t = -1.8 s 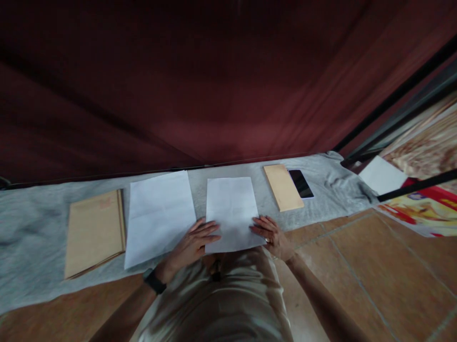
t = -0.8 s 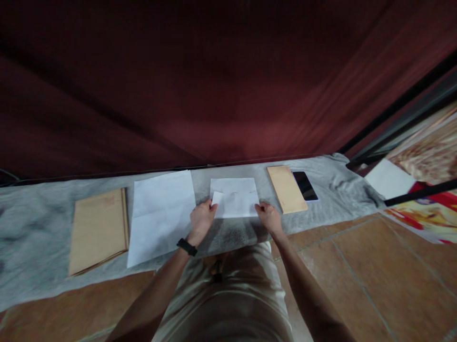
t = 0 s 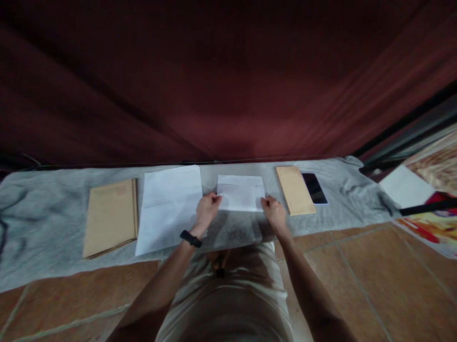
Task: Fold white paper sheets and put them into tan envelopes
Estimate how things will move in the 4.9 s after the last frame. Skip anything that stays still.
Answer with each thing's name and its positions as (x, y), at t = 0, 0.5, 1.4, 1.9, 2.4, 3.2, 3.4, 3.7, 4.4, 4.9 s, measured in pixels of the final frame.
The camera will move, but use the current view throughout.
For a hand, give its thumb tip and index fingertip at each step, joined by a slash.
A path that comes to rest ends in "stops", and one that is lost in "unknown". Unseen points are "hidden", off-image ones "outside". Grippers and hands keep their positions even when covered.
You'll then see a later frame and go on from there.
left hand: (219, 198)/(219, 202) (220, 193)/(219, 196) (220, 190)/(217, 191) (219, 190)/(216, 190) (219, 190)/(215, 187) (240, 201)/(241, 190) stops
right hand: (263, 201)/(265, 203) (263, 196)/(265, 198) (260, 191)/(264, 186) (246, 198)/(248, 188) (244, 200)/(248, 188) (245, 198)/(248, 188) (245, 198)/(246, 187) (247, 200)/(251, 189) stops

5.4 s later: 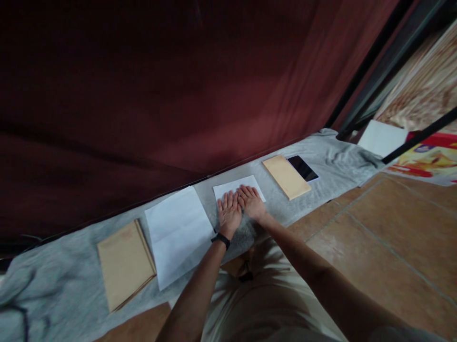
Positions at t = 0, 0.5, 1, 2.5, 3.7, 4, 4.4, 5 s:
left hand: (237, 205)/(237, 194) (236, 195)/(233, 186) (233, 195)/(228, 186) (238, 203)/(234, 191) (247, 200)/(244, 189) stops
right hand: (240, 199)/(238, 191) (241, 199)/(240, 189) (250, 192)/(250, 183) (246, 193)/(246, 183) (256, 192)/(257, 182) (247, 195)/(245, 186) (249, 194)/(246, 185) (243, 191)/(240, 184)

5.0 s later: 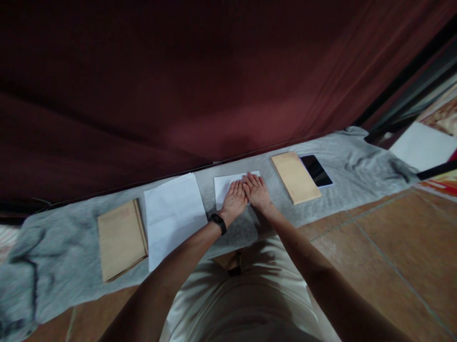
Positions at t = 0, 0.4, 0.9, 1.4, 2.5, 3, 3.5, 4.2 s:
left hand: (246, 198)/(245, 186) (247, 197)/(245, 186) (242, 194)/(240, 181) (236, 188)/(232, 177) (227, 192)/(221, 181) (244, 190)/(239, 178) (233, 190)/(227, 179) (234, 184)/(233, 175)

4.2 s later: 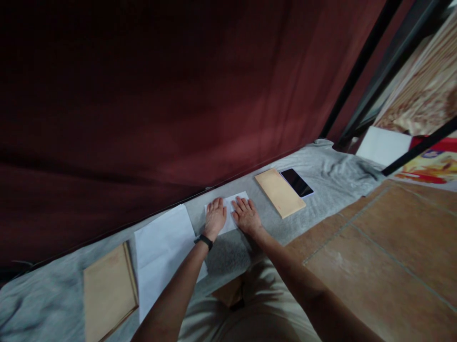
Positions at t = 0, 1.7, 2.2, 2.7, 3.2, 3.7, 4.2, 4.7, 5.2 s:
white paper sheet: (228, 214) (229, 231) (230, 230) (229, 231) (230, 231) (229, 231) (231, 231) (230, 231) (227, 221)
left hand: (224, 208)/(223, 200) (220, 251)/(228, 248) (221, 234)/(220, 219) (223, 232)/(214, 220) (223, 232)/(212, 221) (227, 235)/(223, 220) (229, 235)/(221, 221) (229, 237)/(225, 224) (221, 236)/(219, 221)
right hand: (234, 213)/(233, 203) (252, 241)/(244, 237) (224, 229)/(220, 219) (234, 226)/(237, 211) (249, 222)/(251, 208) (231, 227)/(228, 215) (241, 216)/(238, 208) (239, 214)/(241, 214) (245, 224)/(249, 222)

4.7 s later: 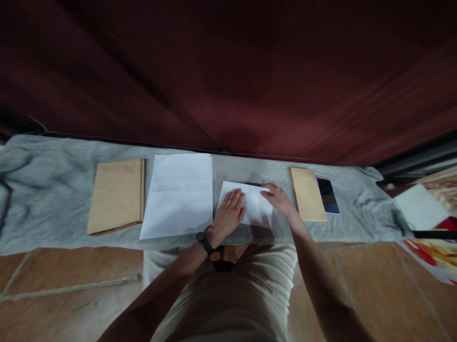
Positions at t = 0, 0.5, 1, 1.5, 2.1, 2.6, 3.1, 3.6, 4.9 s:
white paper sheet: (246, 203) (250, 193) (242, 195) (242, 195) stops
left hand: (244, 208)/(244, 195) (240, 204)/(243, 189) (250, 209)/(253, 197) (247, 197)/(251, 187) (245, 185)/(245, 173) (246, 214)/(249, 200) (251, 231)/(251, 221) (252, 240)/(260, 223) (253, 241)/(259, 224)
right hand: (262, 193)/(263, 194) (267, 205)/(267, 206) (260, 212)/(258, 215) (250, 211)/(250, 198) (249, 211)/(253, 196) (253, 211)/(254, 197) (236, 196)/(229, 187) (240, 182)/(238, 172) (241, 182)/(241, 172)

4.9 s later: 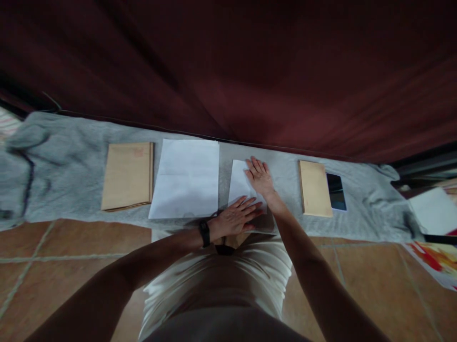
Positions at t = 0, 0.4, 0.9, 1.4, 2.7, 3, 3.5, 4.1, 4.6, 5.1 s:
white paper sheet: (248, 188) (248, 188) (248, 187) (248, 186) (272, 177) (254, 190) stops
left hand: (255, 229)/(263, 213) (254, 229)/(262, 212) (255, 211)/(259, 194) (253, 189)/(253, 174) (243, 176)/(246, 169) (260, 199)/(262, 188) (255, 181)/(256, 168) (261, 197)/(266, 186) (269, 214)/(278, 206) (258, 183)/(264, 173)
right hand: (247, 172)/(247, 161) (261, 180)/(264, 168) (258, 214)/(256, 199) (257, 213)/(256, 198) (268, 198)/(260, 196) (251, 210)/(246, 211) (251, 212)/(249, 218) (250, 216)/(245, 216) (250, 220)/(241, 221) (250, 216)/(243, 221)

